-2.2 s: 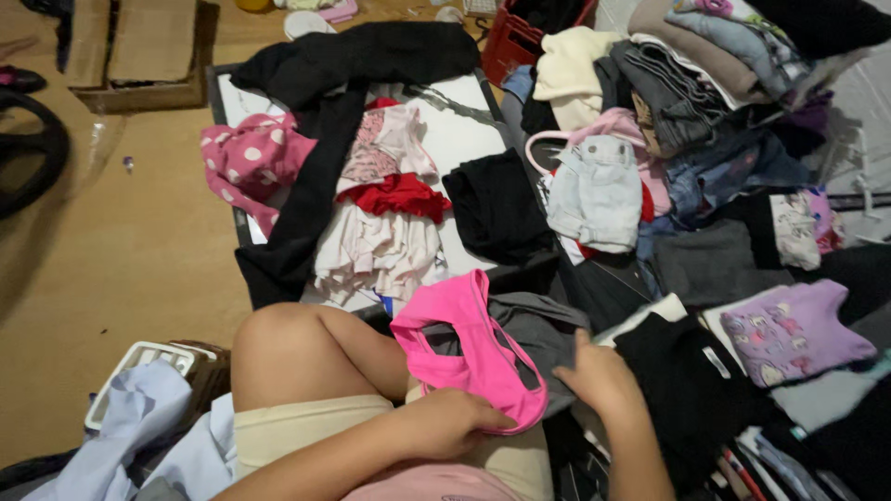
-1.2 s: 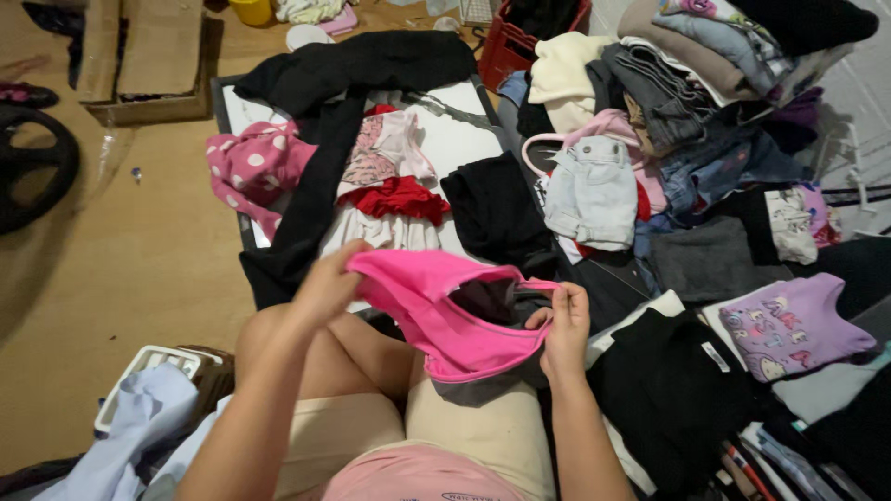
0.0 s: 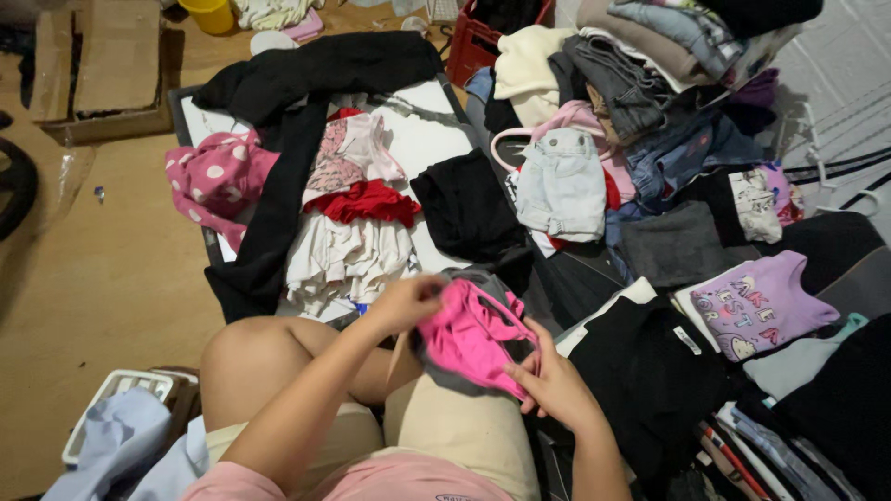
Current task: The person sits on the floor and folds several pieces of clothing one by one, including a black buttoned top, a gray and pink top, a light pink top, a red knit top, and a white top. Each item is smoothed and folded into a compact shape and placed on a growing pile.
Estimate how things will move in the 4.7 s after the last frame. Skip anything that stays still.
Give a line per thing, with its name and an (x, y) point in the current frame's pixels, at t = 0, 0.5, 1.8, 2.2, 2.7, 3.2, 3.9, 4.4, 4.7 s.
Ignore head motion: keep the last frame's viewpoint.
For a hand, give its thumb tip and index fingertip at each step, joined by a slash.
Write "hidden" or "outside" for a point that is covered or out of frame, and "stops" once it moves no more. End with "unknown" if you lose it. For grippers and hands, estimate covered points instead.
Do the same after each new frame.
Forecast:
gray and pink top: (473, 334) (457, 298) (432, 330) (415, 312) (434, 266) (402, 341) (419, 337) (420, 328) (420, 328)
left hand: (441, 305)/(441, 284) (358, 258)/(367, 236) (390, 321)/(411, 309) (344, 279)/(367, 264) (361, 266)/(358, 258) (302, 352)/(313, 348) (397, 319)/(404, 304) (407, 301)/(415, 296) (410, 330)/(409, 296)
right hand: (507, 370)/(529, 322) (537, 290)/(533, 271) (446, 328)/(442, 320) (463, 279)/(460, 274) (549, 264)/(545, 252) (483, 328)/(479, 313) (487, 342)/(469, 332) (431, 334)/(458, 324) (461, 326)/(468, 323)

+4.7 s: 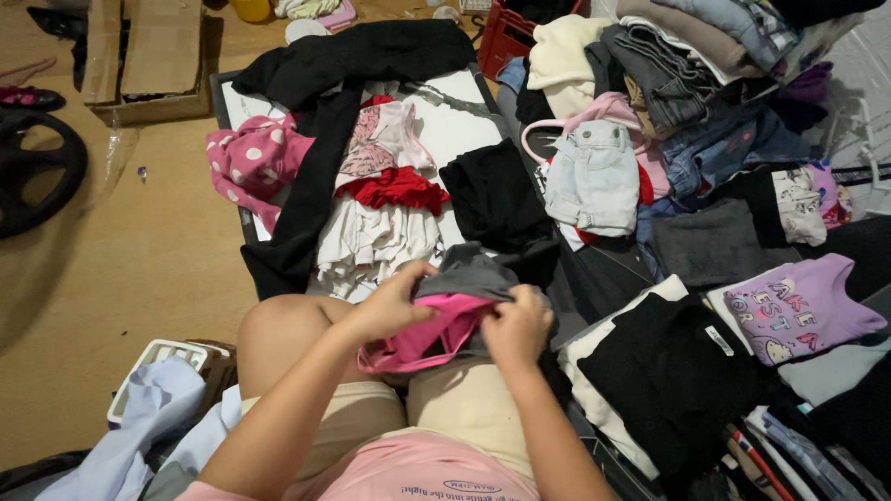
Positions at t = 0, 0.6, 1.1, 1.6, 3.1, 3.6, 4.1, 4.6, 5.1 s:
gray and pink top: (448, 312) (443, 314) (460, 300) (471, 296) (404, 192) (397, 310) (387, 320) (371, 310) (374, 314)
left hand: (440, 313)/(439, 279) (410, 300)/(427, 279) (414, 308)/(427, 304) (447, 294)/(437, 284) (260, 161)/(265, 140) (370, 409)/(361, 393) (257, 378)/(233, 351) (162, 392)/(150, 364) (323, 425)/(331, 398)
right hand: (488, 312)/(496, 310) (468, 304)/(474, 289) (515, 286)/(522, 268) (512, 297)/(506, 283) (571, 173)/(574, 155) (558, 335)/(563, 313) (548, 329)/(553, 309) (569, 312)/(563, 305) (551, 363)/(538, 330)

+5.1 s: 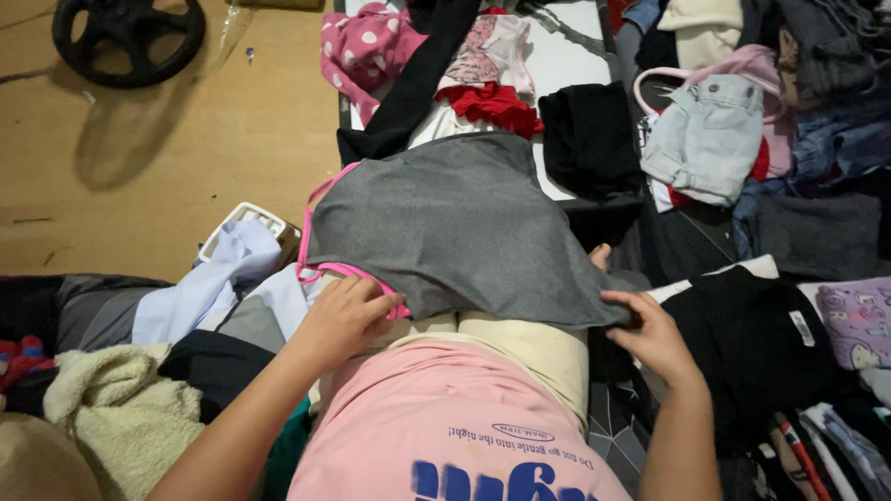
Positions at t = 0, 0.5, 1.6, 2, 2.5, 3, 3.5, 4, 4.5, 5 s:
gray and pink top: (448, 237) (457, 243) (496, 224) (509, 219) (507, 138) (452, 260) (450, 255) (462, 274) (464, 253) (473, 255)
left hand: (382, 326)/(394, 303) (384, 329)/(395, 287) (378, 233)/(368, 227) (378, 179)/(385, 176) (347, 78)/(346, 62) (353, 336)/(376, 309) (371, 338)/(389, 318) (367, 335)/(382, 325) (359, 252)/(357, 242) (334, 278)/(321, 264)
right hand: (613, 332)/(608, 296) (652, 324)/(648, 303) (683, 246)/(681, 242) (693, 224)/(672, 228) (718, 152)/(718, 164) (626, 377)/(604, 360) (639, 324)/(638, 314) (669, 351)/(663, 341) (621, 260)/(619, 253) (659, 290)/(658, 280)

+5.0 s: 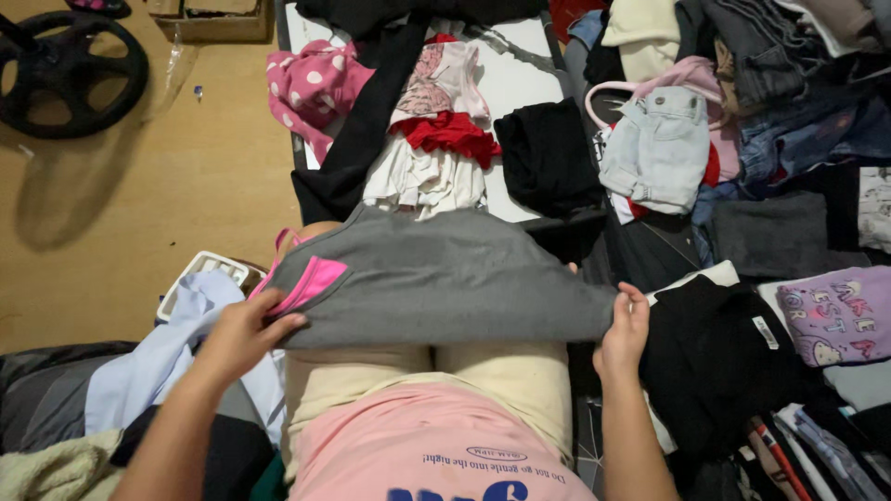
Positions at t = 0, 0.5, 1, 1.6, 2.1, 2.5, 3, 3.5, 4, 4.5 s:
gray and pink top: (439, 283) (436, 300) (433, 306) (439, 308) (438, 298) (438, 308) (438, 317) (424, 317) stops
left hand: (298, 323)/(284, 309) (304, 328)/(287, 289) (362, 303)/(355, 263) (384, 236)/(353, 227) (356, 214)/(343, 191) (330, 246)/(346, 212) (350, 291)/(350, 280) (321, 290)/(308, 261) (244, 269)/(238, 265) (242, 294)/(238, 298)
right hand: (623, 297)/(620, 287) (566, 326)/(589, 294) (541, 300)/(550, 292) (511, 219)/(522, 226) (525, 203)/(529, 198) (592, 237)/(592, 228) (553, 298)/(565, 279) (528, 295)/(547, 262) (547, 290)/(570, 271) (550, 292)/(560, 297)

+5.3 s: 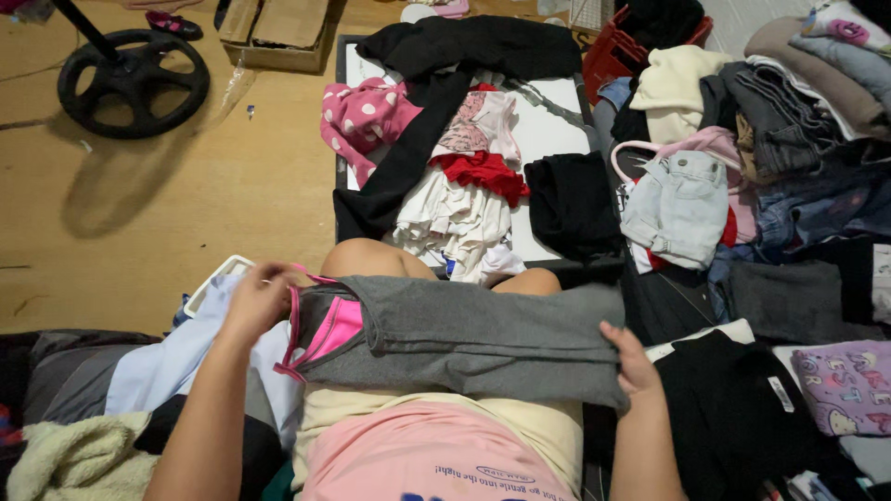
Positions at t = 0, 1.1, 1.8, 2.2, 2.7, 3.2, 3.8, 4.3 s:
gray and pink top: (459, 338) (422, 252) (384, 270) (442, 287) (375, 274) (374, 280) (425, 240) (609, 240)
left hand: (289, 278)/(292, 270) (254, 232)/(298, 195) (291, 244)/(296, 205) (417, 297)/(421, 255) (329, 258)/(336, 238) (369, 265)/(323, 237) (413, 251)/(418, 215) (510, 288)/(541, 290)
right hand: (604, 323)/(586, 319) (585, 250)/(573, 215) (554, 286)/(554, 265) (542, 290)/(542, 266) (374, 302)/(396, 252) (384, 347)/(384, 298) (491, 290)/(455, 297) (650, 264)/(595, 229)

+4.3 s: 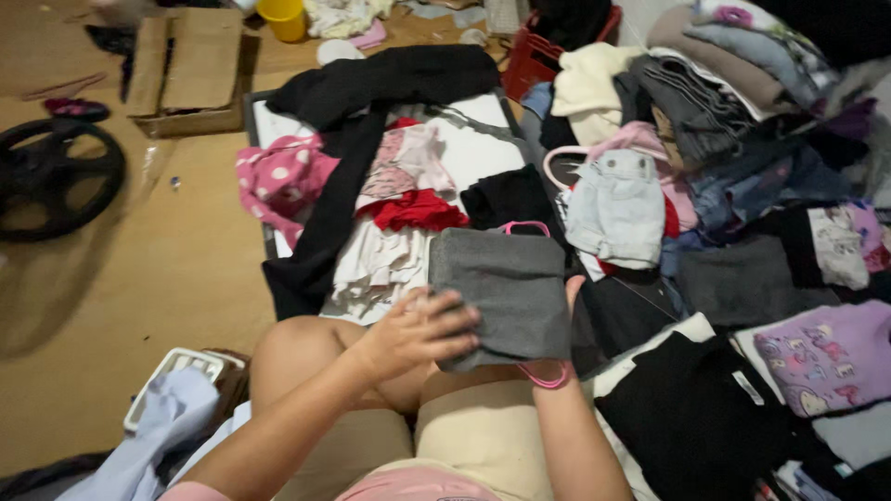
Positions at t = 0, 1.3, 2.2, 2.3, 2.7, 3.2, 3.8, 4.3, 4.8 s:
gray and pink top: (501, 296) (512, 205) (509, 208) (508, 217) stops
light pink printed top: (405, 164) (405, 164) (405, 164) (405, 164) (405, 164) (404, 177) (417, 202) (429, 302) (427, 331)
left hand: (445, 337)/(474, 335) (482, 229)/(454, 215) (502, 251)/(501, 214) (493, 270)/(496, 238) (398, 246)/(400, 228) (331, 266)/(311, 248) (362, 233)/(359, 214) (400, 274)/(437, 272) (415, 294)/(428, 274)
right hand: (583, 280)/(524, 254) (534, 236)/(551, 210) (504, 254)/(526, 230) (508, 253)/(528, 232) (442, 247)/(451, 219) (363, 226)/(356, 207) (466, 177)/(436, 167) (467, 289)/(433, 278) (502, 301)/(452, 298)

